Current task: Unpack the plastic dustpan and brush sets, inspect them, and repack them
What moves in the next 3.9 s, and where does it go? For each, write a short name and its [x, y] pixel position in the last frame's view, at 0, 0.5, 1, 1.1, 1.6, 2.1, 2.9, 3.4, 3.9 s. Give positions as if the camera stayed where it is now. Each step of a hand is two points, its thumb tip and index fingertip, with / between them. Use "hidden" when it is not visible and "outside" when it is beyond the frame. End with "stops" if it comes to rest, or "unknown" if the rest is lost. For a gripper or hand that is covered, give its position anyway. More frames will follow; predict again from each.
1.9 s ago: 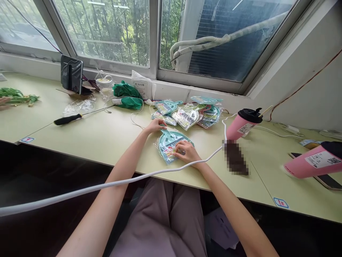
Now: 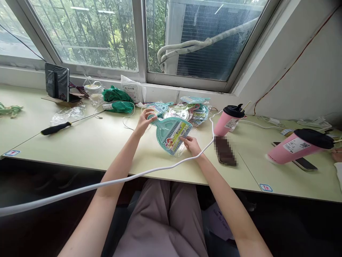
teal plastic dustpan: [172, 133] [179, 131] [184, 130] [184, 130] [182, 131] [174, 132] [170, 144] [171, 145] [155, 136]
small teal hand brush: [169, 131] [177, 128] [182, 127] [182, 126] [180, 128] [173, 130] [172, 141] [173, 141] [190, 146]
colorful paper label card: [176, 137] [184, 132] [190, 132] [191, 131] [189, 133] [186, 137] [200, 138] stops
clear plastic bag: [168, 144] [165, 138] [127, 113] [121, 109] stops
left hand: [158, 117]/[156, 113] [164, 134]/[164, 134] unknown
right hand: [179, 137]/[183, 141] [187, 133]/[187, 136] [193, 133]/[198, 138] [193, 133]/[198, 138] [191, 134]/[195, 139] [193, 136]/[192, 143] [180, 138]/[179, 138] [182, 131]/[179, 139] [195, 129]/[194, 140]

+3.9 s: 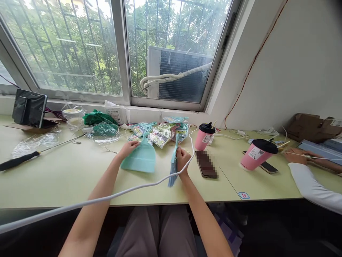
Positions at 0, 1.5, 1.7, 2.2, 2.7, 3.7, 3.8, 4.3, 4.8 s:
teal plastic dustpan: [141, 157] [142, 162] [148, 166] [153, 166] [153, 166] [151, 170] [152, 169] [149, 172] [151, 167]
small teal hand brush: [174, 164] [162, 168] [153, 160] [154, 162] [154, 162] [151, 167] [152, 165] [150, 167] [152, 162]
left hand: [141, 144]/[140, 147] [146, 145]/[142, 150] [148, 143]/[152, 148] [155, 150]/[154, 151] [156, 151]/[154, 152] [156, 153]/[158, 149] [155, 149]/[156, 146] [155, 147]/[153, 146] [154, 151]/[155, 151]
right hand: [177, 147]/[178, 158] [163, 155]/[165, 154] [157, 149]/[158, 150] [157, 151]/[157, 153] [156, 153]/[157, 153] [153, 157]/[159, 157] [153, 156]/[158, 157] [151, 159]/[157, 159] [156, 153]/[160, 155]

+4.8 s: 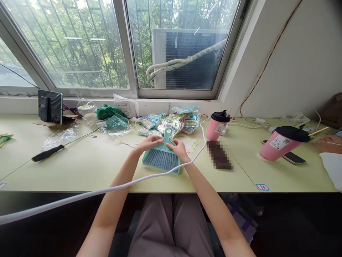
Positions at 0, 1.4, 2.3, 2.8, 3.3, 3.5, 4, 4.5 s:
teal plastic dustpan: [162, 157] [168, 143] [169, 142] [169, 141] [168, 141] [169, 142] [171, 141] [170, 136]
small teal hand brush: [163, 152] [167, 139] [168, 137] [168, 136] [168, 136] [168, 138] [170, 137] [168, 133]
colorful paper label card: [193, 147] [171, 147] [172, 146] [175, 143] [171, 145] [170, 147] [171, 148] [172, 142]
left hand: [164, 142]/[165, 141] [163, 141]/[161, 140] [166, 147]/[165, 139] [163, 141]/[163, 138] [163, 142]/[162, 137] [164, 143]/[163, 136] [167, 147]/[167, 136] [166, 144]/[163, 133]
right hand: [166, 144]/[170, 145] [163, 152]/[159, 151] [179, 142]/[180, 133] [181, 142]/[184, 138] [176, 140]/[178, 141] [179, 141]/[180, 142] [178, 142]/[180, 143] [185, 136]/[191, 131]

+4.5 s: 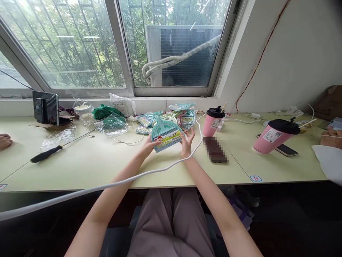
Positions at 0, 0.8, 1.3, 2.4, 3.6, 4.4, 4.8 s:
teal plastic dustpan: [166, 133] [170, 135] [167, 136] [174, 134] [174, 134] [166, 141] [162, 143]
small teal hand brush: [165, 130] [168, 131] [165, 132] [172, 131] [171, 131] [164, 137] [160, 139]
colorful paper label card: [168, 139] [172, 139] [170, 140] [175, 138] [178, 137] [170, 143] [165, 145]
clear plastic bag: [113, 126] [113, 126] [113, 127] [111, 131] [143, 146] [139, 127] [146, 121]
left hand: [162, 141]/[160, 130] [146, 128]/[145, 124] [120, 136]/[125, 135] [96, 137]/[100, 131] [147, 143]/[150, 143] [140, 135]/[141, 135] [150, 134]/[152, 134]
right hand: [181, 132]/[187, 128] [172, 138]/[174, 136] [169, 138]/[170, 137] [174, 137]/[177, 137] [177, 136]/[177, 133] [169, 141]/[170, 140] [163, 143]/[165, 142]

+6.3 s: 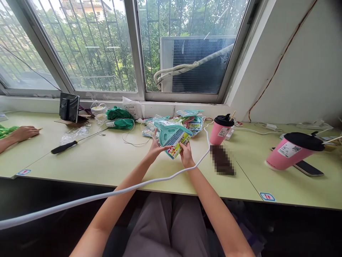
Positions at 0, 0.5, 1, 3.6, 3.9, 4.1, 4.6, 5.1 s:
teal plastic dustpan: [174, 138] [176, 139] [180, 138] [171, 145] [171, 144] [171, 145] [171, 147] [171, 144]
small teal hand brush: [172, 135] [173, 136] [178, 134] [168, 145] [168, 143] [167, 144] [168, 146] [168, 142]
clear plastic bag: [159, 131] [161, 131] [163, 130] [157, 143] [156, 142] [156, 143] [156, 143] [153, 142]
left hand: [170, 146]/[155, 128] [175, 150]/[160, 129] [165, 145]/[171, 134] [158, 142]/[158, 131] [157, 142]/[159, 132] [157, 143]/[159, 132] [157, 144]/[158, 132] [140, 133]/[158, 135]

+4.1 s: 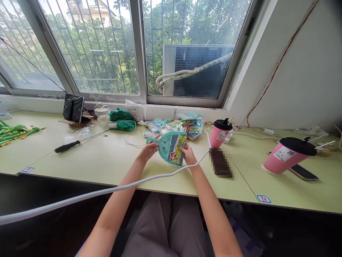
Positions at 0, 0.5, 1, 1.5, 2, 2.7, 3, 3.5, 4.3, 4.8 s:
teal plastic dustpan: [172, 147] [172, 149] [172, 146] [169, 146] [170, 143] [177, 139] [175, 138] [174, 138] [177, 140] [178, 140]
small teal hand brush: [168, 146] [169, 148] [169, 144] [166, 144] [167, 139] [176, 135] [174, 134] [173, 135] [175, 136] [177, 136]
clear plastic bag: [158, 144] [158, 145] [154, 144] [162, 148] [165, 145] [176, 141] [174, 141] [174, 141] [177, 143] [178, 144]
left hand: [159, 144]/[160, 134] [158, 145]/[160, 134] [143, 135]/[160, 136] [159, 137]/[168, 138] [160, 136]/[170, 136] [175, 146]/[171, 136] [170, 142]/[167, 137] unknown

